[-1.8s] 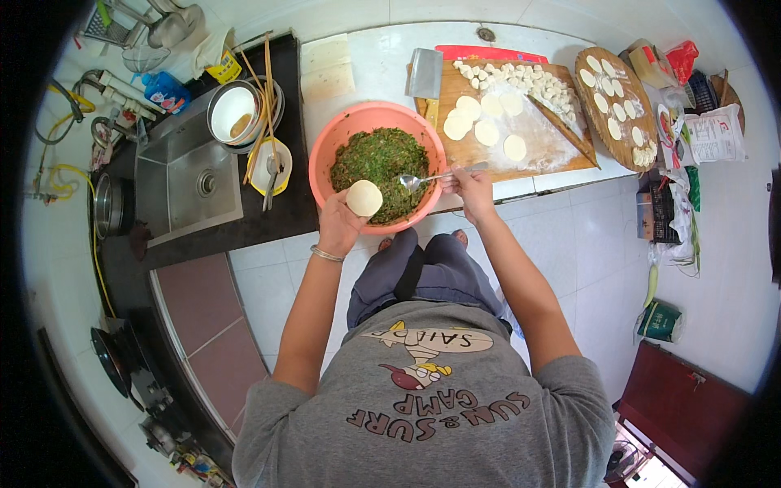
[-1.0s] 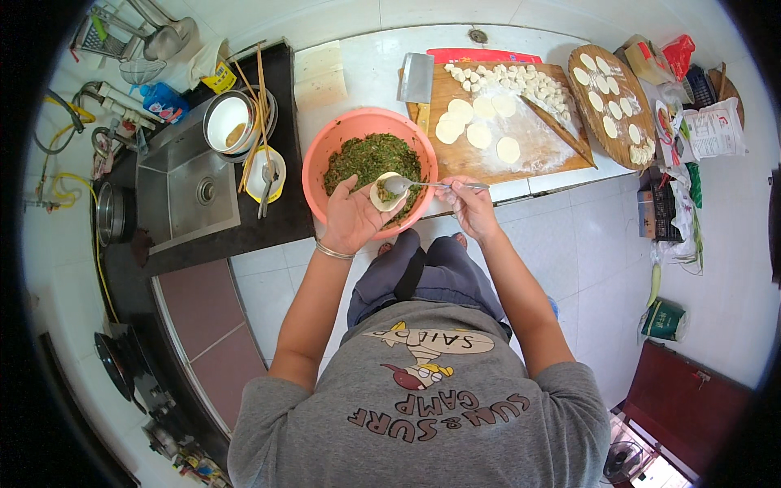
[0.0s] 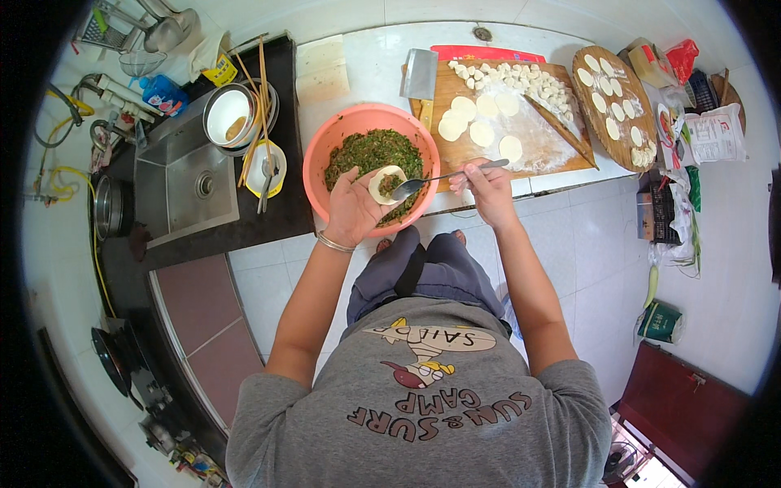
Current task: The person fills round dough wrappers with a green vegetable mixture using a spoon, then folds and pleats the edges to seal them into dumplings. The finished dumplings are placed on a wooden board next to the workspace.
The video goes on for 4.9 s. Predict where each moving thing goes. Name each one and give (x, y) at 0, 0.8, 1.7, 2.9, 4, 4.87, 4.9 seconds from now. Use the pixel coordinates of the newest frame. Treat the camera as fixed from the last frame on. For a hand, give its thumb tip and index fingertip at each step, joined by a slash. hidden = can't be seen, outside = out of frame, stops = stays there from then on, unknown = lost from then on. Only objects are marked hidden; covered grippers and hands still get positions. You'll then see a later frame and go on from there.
metal spoon: (444, 177) (442, 159) hidden hidden hidden hidden hidden
round dough dumpling wrapper: (388, 184) (386, 185) (431, 173) (475, 193) (470, 192) (482, 185) (483, 185)
left hand: (359, 168)/(393, 165) (355, 168)/(387, 164) (396, 152)/(435, 153) (460, 168)/(474, 173) (467, 174)/(485, 177) (471, 168)/(493, 172) (472, 169)/(494, 172)
right hand: (469, 165)/(459, 170) (470, 153)/(459, 155) (453, 197)/(454, 183) (487, 198)/(490, 187) (484, 197)/(488, 190) (497, 193)/(508, 178) (496, 193)/(507, 176)

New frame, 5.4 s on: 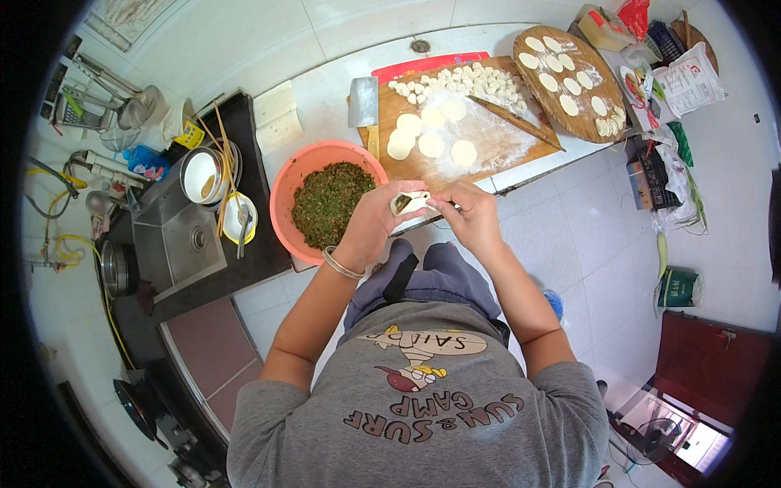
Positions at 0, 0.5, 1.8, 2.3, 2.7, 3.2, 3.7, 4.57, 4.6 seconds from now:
round dough dumpling wrapper: (411, 203) (411, 206) (430, 205) (429, 212) (432, 210) (432, 212) (431, 215) (434, 223) (435, 224)
left hand: (397, 188)/(422, 186) (404, 192)/(427, 189) (419, 194)/(441, 189) (415, 195)/(442, 195) (417, 197)/(446, 196) (420, 197)/(448, 195) (417, 199)/(443, 203) (410, 188)/(444, 198) (410, 187)/(445, 198)
right hand: (432, 204)/(433, 196) (433, 206)/(433, 200) (441, 207)/(441, 189) (438, 213)/(440, 205) (440, 213)/(439, 201) (441, 212)/(442, 206) (436, 211)/(431, 198) (438, 218)/(431, 205) (438, 219)/(431, 206)

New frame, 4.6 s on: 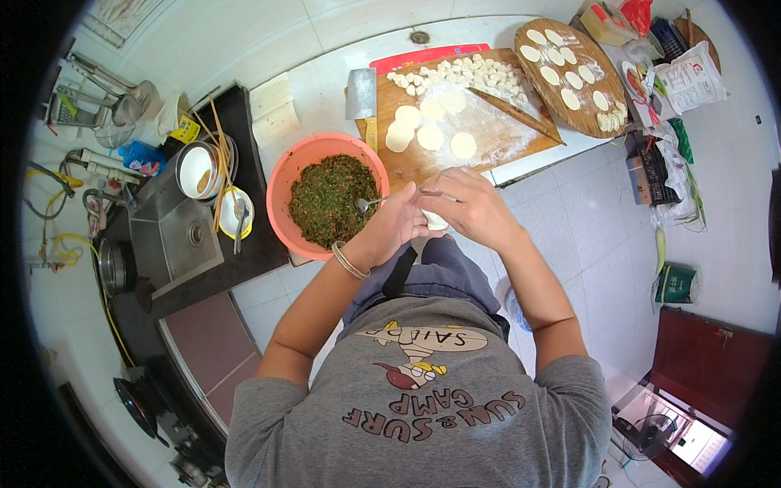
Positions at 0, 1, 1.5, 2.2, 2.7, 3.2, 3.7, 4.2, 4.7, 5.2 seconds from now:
round dough dumpling wrapper: (434, 220) (427, 200) (426, 198) (426, 189) (424, 180) (422, 185) (430, 194) (432, 194) (434, 191) (441, 191)
left hand: (409, 182)/(444, 193) (399, 171)/(442, 178) (399, 171)/(441, 176) (390, 163)/(438, 167) (380, 159)/(439, 161) (381, 161)/(435, 162) (393, 164)/(445, 175) (399, 162)/(448, 176) (409, 159)/(449, 172) (430, 162)/(462, 173)
right hand: (438, 215)/(430, 202) (434, 194)/(432, 183) (430, 188)/(426, 180) (447, 179)/(444, 169) (452, 201)/(448, 191) (454, 192)/(454, 183) (454, 198)/(454, 191) (459, 200)/(454, 193) (460, 193)/(454, 182) (454, 196)/(461, 189)

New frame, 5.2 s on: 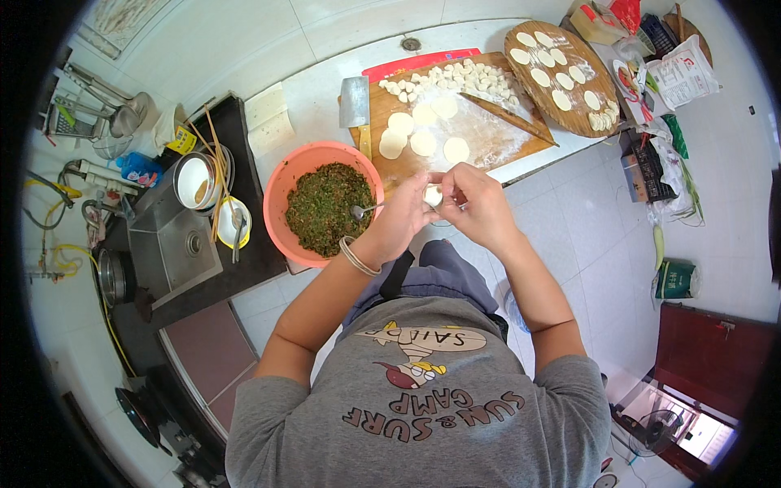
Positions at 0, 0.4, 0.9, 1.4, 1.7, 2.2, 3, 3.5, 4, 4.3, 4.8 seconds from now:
round dough dumpling wrapper: (432, 195) (435, 197) (438, 202) (463, 207) (492, 202) (544, 191) (583, 135) (585, 114) stops
round dough dumpling wrapper: (561, 100) (561, 100) (561, 100) (561, 100) (561, 100) (561, 100) (561, 100) (561, 100) (557, 110) (555, 101) (389, 141)
left hand: (420, 167)/(452, 178) (416, 165)/(451, 177) (426, 165)/(461, 183) (455, 168)/(485, 193) (485, 157)/(512, 192) (541, 151)/(556, 190) (581, 116)/(583, 135) (552, 106)/(546, 99) (547, 105)/(545, 97) (548, 102)/(543, 97) (372, 145)/(379, 137)
right hand: (445, 200)/(452, 193) (457, 191)/(449, 185) (458, 195)/(460, 189) (477, 199)/(474, 190) (513, 191)/(509, 185) (556, 188)/(554, 174) (582, 139)/(585, 132) (580, 119)/(581, 117) (568, 142)/(571, 137) (566, 142)/(568, 139) (440, 177)/(438, 175)

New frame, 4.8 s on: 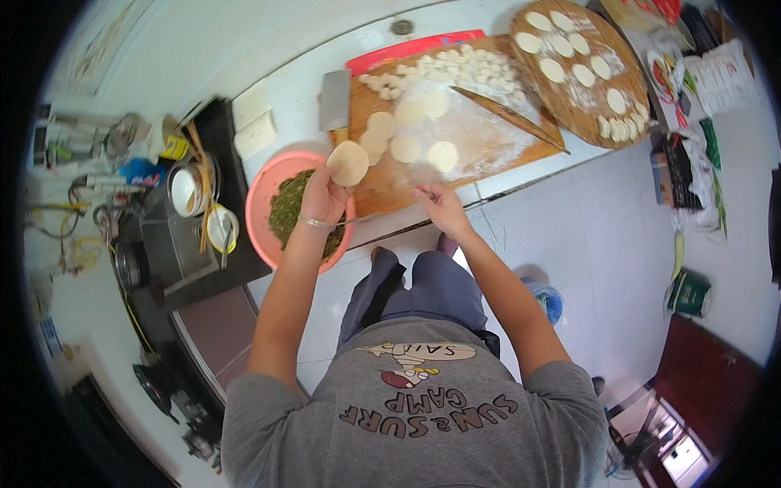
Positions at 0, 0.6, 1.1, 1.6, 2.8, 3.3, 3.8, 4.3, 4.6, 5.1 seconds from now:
metal spoon: (344, 222) (330, 226) (340, 239) (355, 210) (352, 229) (364, 214) (358, 204) (340, 234) (339, 242) (337, 233)
round dough dumpling wrapper: (348, 163) (283, 254) (287, 252) (284, 250) (295, 246) (297, 246) (297, 239) (287, 249) (287, 248) (275, 251)
left hand: (334, 165)/(345, 152) (277, 255)/(285, 241) (281, 251)/(291, 236) (278, 249)/(287, 236) (271, 226)/(305, 217) (276, 223)/(309, 217) (276, 219)/(307, 212) (270, 239)/(291, 228) (270, 239)/(289, 227) (259, 242)/(277, 229)
right hand: (416, 193)/(417, 188) (335, 231)/(334, 225) (336, 241)/(339, 239) (348, 208)/(350, 217) (378, 219)/(370, 222) (395, 204)/(383, 207) (390, 195)/(377, 197) (342, 236)/(346, 232) (337, 241)/(342, 239) (341, 219)/(339, 226)

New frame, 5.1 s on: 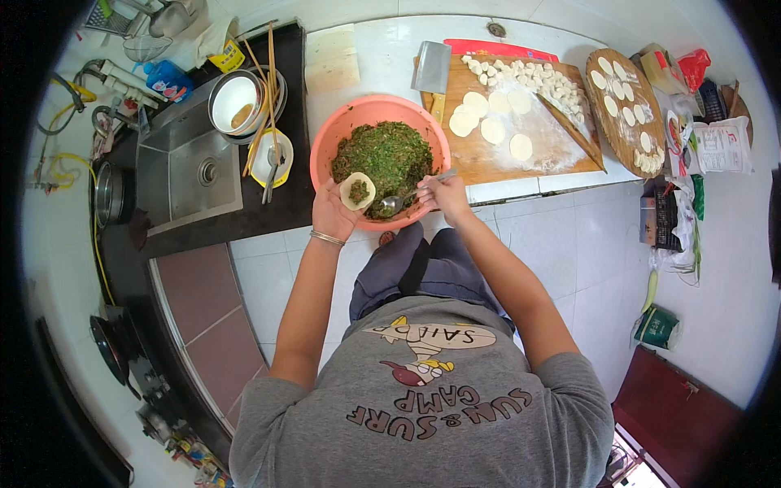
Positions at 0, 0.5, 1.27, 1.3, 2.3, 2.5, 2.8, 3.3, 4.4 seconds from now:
metal spoon: (417, 192) (444, 165) (465, 168) (464, 170) (472, 159) (471, 155) (462, 159) (456, 160) (459, 170)
round dough dumpling wrapper: (356, 192) (393, 180) (404, 174) (403, 175) (402, 172) (402, 172) (401, 174) (402, 172) (395, 174)
left hand: (330, 179)/(353, 170) (360, 160)/(395, 158) (376, 152)/(412, 153) (376, 152)/(411, 153) (368, 150)/(410, 150) (370, 151)/(409, 150) (370, 152)/(408, 151) (369, 153)/(408, 151) (361, 156)/(398, 153)
right hand: (427, 177)/(421, 184) (474, 164)/(460, 166) (493, 165)/(479, 163) (492, 166)/(478, 164) (497, 153)/(483, 156) (496, 151)/(483, 154) (485, 154)/(471, 157) (485, 153)/(470, 156) (474, 165)/(464, 167)

